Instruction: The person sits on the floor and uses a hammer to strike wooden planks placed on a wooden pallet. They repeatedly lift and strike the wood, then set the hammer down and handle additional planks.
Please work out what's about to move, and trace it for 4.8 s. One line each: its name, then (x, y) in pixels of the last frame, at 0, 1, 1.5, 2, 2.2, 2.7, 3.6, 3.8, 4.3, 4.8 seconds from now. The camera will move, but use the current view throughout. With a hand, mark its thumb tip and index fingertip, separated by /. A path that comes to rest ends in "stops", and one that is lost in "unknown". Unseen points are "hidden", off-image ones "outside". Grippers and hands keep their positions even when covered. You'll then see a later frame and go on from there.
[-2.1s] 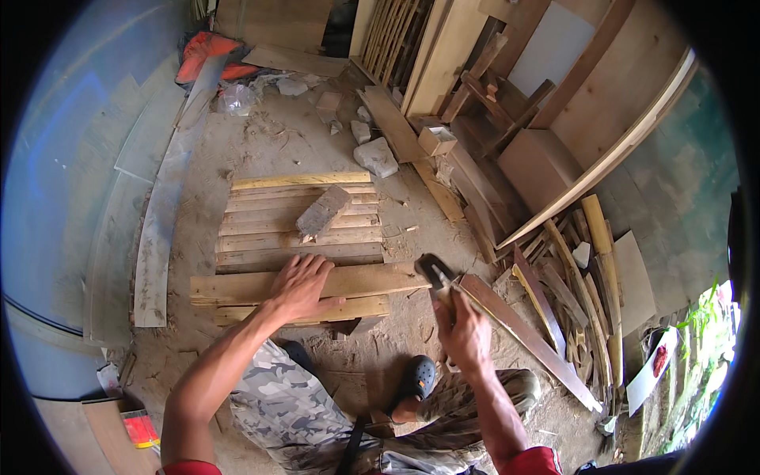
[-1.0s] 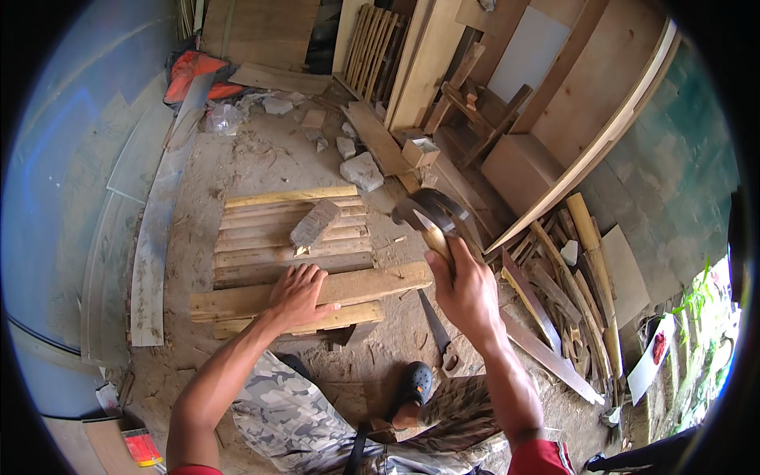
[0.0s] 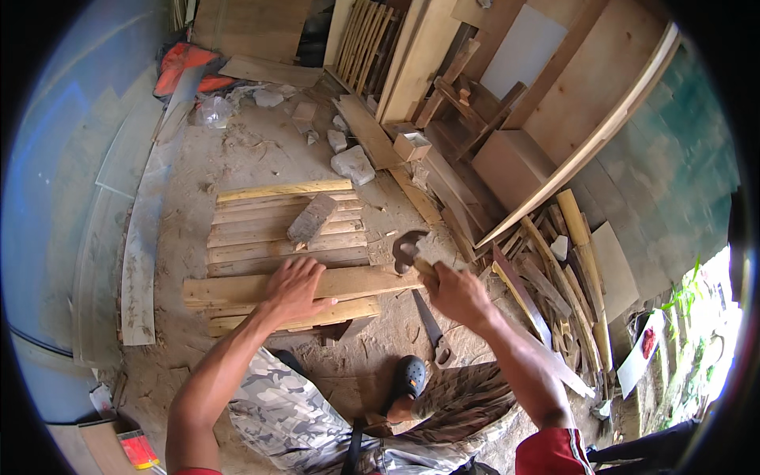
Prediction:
claw hammer with wooden handle: (423, 266) (436, 258) (427, 263) (434, 252) (430, 275) (446, 276) (444, 316) stops
long light wooden plank: (304, 286) (311, 285) (308, 284) (308, 283) (306, 282) (312, 284) (332, 284) (328, 286) (316, 260) (312, 266)
left hand: (333, 303)/(318, 267) (284, 271)/(268, 274) (283, 275)/(265, 278) (286, 273)/(268, 277) (288, 273)/(271, 275) (286, 272)/(267, 275) (295, 298)/(279, 270) (294, 305)/(282, 273) (280, 255)/(264, 241) (284, 257)/(262, 253)
right hand: (423, 278)/(436, 276) (435, 272)/(448, 271) (428, 278)/(440, 276) (428, 270)/(440, 265) (427, 290)/(439, 286) (440, 287)/(446, 282) (442, 320)/(437, 332) stops

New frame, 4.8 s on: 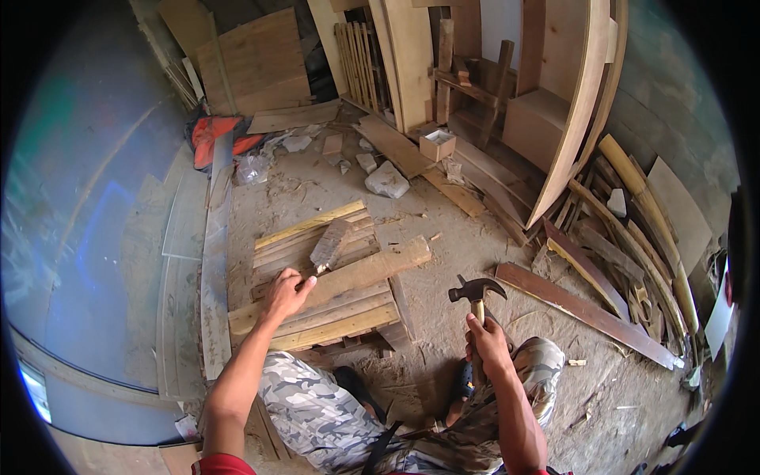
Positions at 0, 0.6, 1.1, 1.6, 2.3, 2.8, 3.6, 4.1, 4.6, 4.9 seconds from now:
claw hammer with wooden handle: (477, 311) (468, 323) (457, 333) (464, 324) (469, 330) (448, 262) (428, 246) (418, 240) (421, 242) (425, 244)
long light wooden plank: (332, 284) (336, 298) (307, 301) stops
short dark wooden block: (330, 243) (330, 243) (337, 239) (359, 269) (383, 275) (380, 275) (370, 280) (371, 282) (340, 287) (340, 287)
left hand: (316, 281)/(302, 281) (341, 315)/(321, 289) (347, 256)/(317, 236) (373, 282)/(342, 269) (400, 283)/(363, 258) (393, 259)/(382, 254) (376, 251)/(371, 249) (374, 250)/(372, 249) (410, 272)/(394, 258) (410, 268)/(396, 255)
right hand: (469, 314)/(470, 327) (459, 339)/(458, 320) (460, 316)/(448, 337) (451, 336)/(454, 322) (463, 328)/(466, 326) (479, 225)/(467, 251) (463, 214)/(448, 238) (441, 208)/(431, 231) (440, 212)/(423, 227) (559, 231)/(529, 199)

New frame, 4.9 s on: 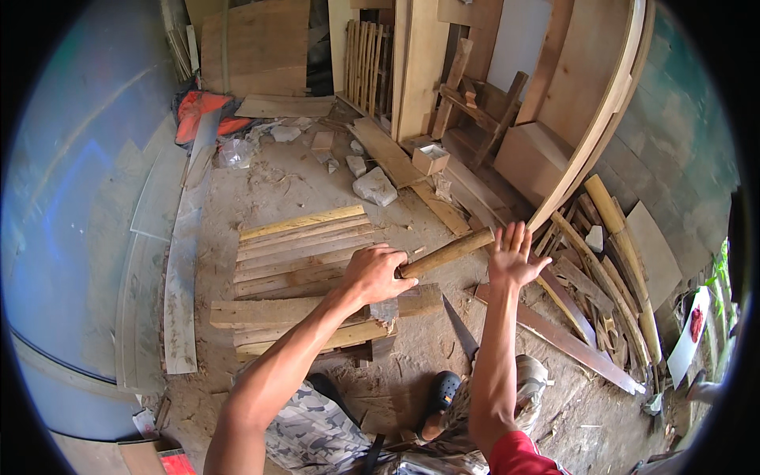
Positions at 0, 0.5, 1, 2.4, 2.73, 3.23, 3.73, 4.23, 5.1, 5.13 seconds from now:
claw hammer with wooden handle: (430, 260) (422, 254) (403, 247) (384, 245) (377, 243) (378, 245) (397, 241) (380, 247) (315, 274) (310, 275)
short dark wooden block: (382, 305) (382, 305) (382, 305) (382, 305) (382, 305) (353, 296) (349, 282) (358, 287) stops
left hand: (413, 283)/(398, 268) (404, 276)/(390, 263) (398, 274)/(381, 265) (382, 273)/(366, 265) (377, 275)/(361, 265) (372, 325)/(334, 274) (360, 295)/(331, 275) (337, 286)/(316, 270) (347, 280)/(340, 284) (343, 282)/(336, 287)
right hand: (554, 262)/(527, 228) (532, 208)/(498, 178) (491, 169)/(458, 148) (445, 167)/(420, 148) (408, 199)/(375, 203) (386, 190)/(391, 204) (440, 187)/(437, 205) (394, 192)/(397, 204) (296, 153)/(277, 153) (307, 161)/(289, 158)

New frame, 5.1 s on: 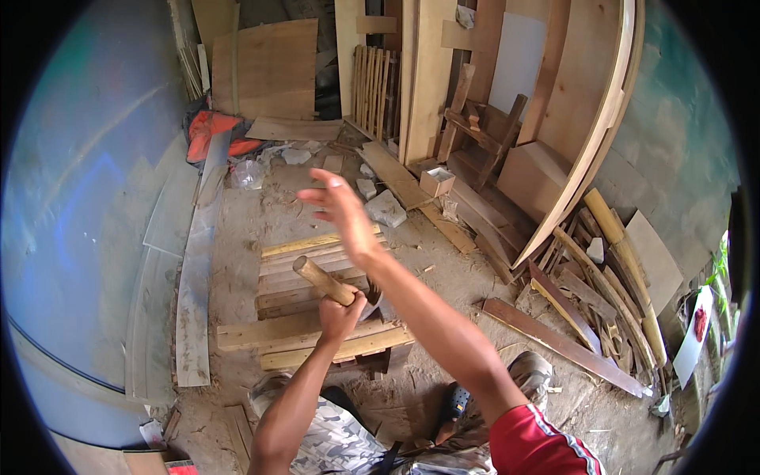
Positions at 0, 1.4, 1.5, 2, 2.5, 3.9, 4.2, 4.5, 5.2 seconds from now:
claw hammer with wooden handle: (332, 286) (398, 395) (399, 398) (422, 404) (471, 373) (462, 384) (465, 379) (454, 368) (493, 307)
long light wooden plank: (312, 329) (312, 329) (312, 329) (312, 329) (312, 329) (328, 330) (329, 331) (327, 333) (326, 318)
short dark wooden block: (375, 302) (375, 302) (375, 302) (375, 302) (377, 287) (353, 261) stops
left hand: (364, 292)/(357, 297) (412, 403)/(401, 405) (414, 405)/(400, 407) (416, 413)/(407, 403) (392, 303)/(351, 272) (370, 338)/(354, 307) (374, 335)/(359, 305) (385, 324)/(366, 298) (345, 311)/(336, 298)
right hand: (340, 179)/(319, 177) (482, 307)/(493, 299) (471, 315)/(476, 313) (436, 412)/(445, 402) (471, 373)/(472, 373) (470, 387)/(471, 385) (475, 386)/(475, 375) (478, 380)/(475, 361) (504, 327)/(504, 323)

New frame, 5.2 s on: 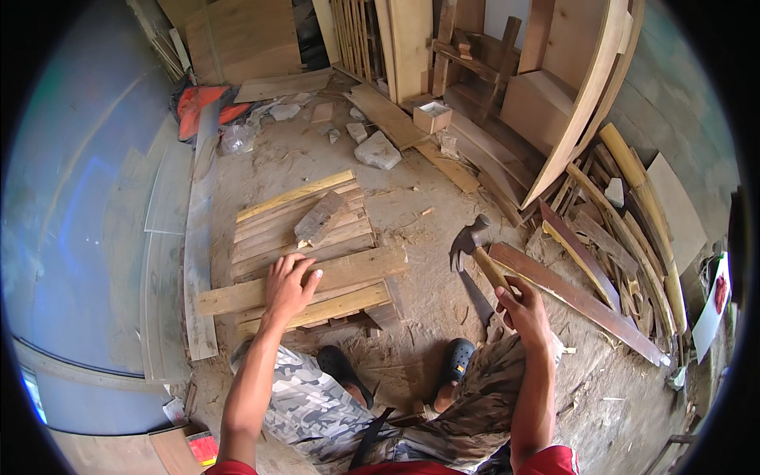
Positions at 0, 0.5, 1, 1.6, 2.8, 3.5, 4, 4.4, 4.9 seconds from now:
claw hammer with wooden handle: (486, 264) (505, 263) (441, 269) (390, 250) (421, 262) (428, 255) (401, 250) (423, 257) (434, 258)
long light wooden plank: (305, 280) (306, 278) (303, 297) (301, 296) (308, 298) (305, 297) (304, 296) (309, 300) (308, 301)
left hand: (318, 273)/(310, 259) (297, 287)/(273, 270) (310, 312)/(283, 286) (311, 312)/(287, 285) (309, 317)/(290, 296) (308, 315)/(290, 292) (307, 313)/(290, 289) (307, 310)/(291, 285) (307, 318)/(289, 296)
right hand: (497, 290)/(501, 283) (503, 287)/(506, 280) (464, 300)/(466, 268) (422, 260)/(410, 236) (425, 275)/(454, 255) (427, 265)/(441, 250) (410, 260)/(443, 233) (425, 264)/(452, 247) (432, 269)/(452, 257)

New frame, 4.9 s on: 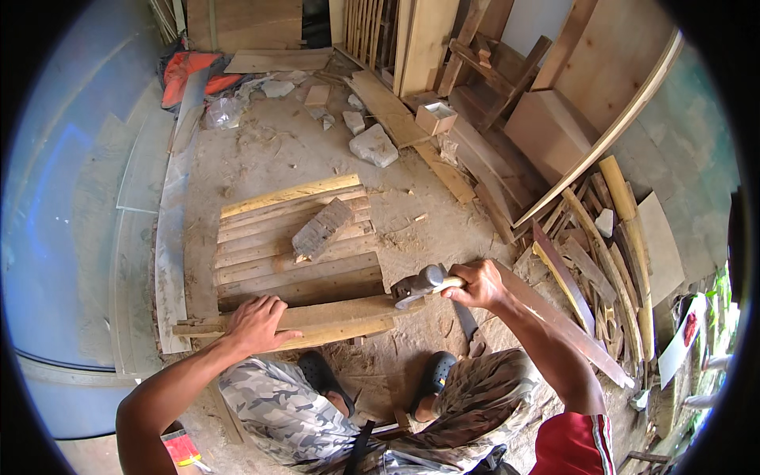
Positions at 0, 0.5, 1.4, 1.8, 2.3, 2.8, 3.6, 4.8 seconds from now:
claw hammer with wooden handle: (439, 284) (441, 289) (478, 274) (471, 278) (465, 282) (469, 295) (439, 265) (411, 270)
short dark wooden block: (323, 229) (323, 229) (324, 221) (312, 217) (367, 280) (373, 288) (373, 280) (384, 311)
left hand: (299, 336)/(278, 309) (300, 329)/(281, 301) (325, 232)/(294, 203) (323, 235)/(292, 218) (379, 284)/(342, 282) (364, 289)/(347, 270) (374, 292)/(352, 264) (407, 289)/(381, 258)
right hand: (439, 297)/(457, 283) (434, 297)/(430, 296) (471, 296)/(470, 304) (464, 305)/(464, 308) (459, 310)/(458, 307) (471, 334)/(477, 301) (455, 274)/(454, 254) (451, 261)/(423, 251)

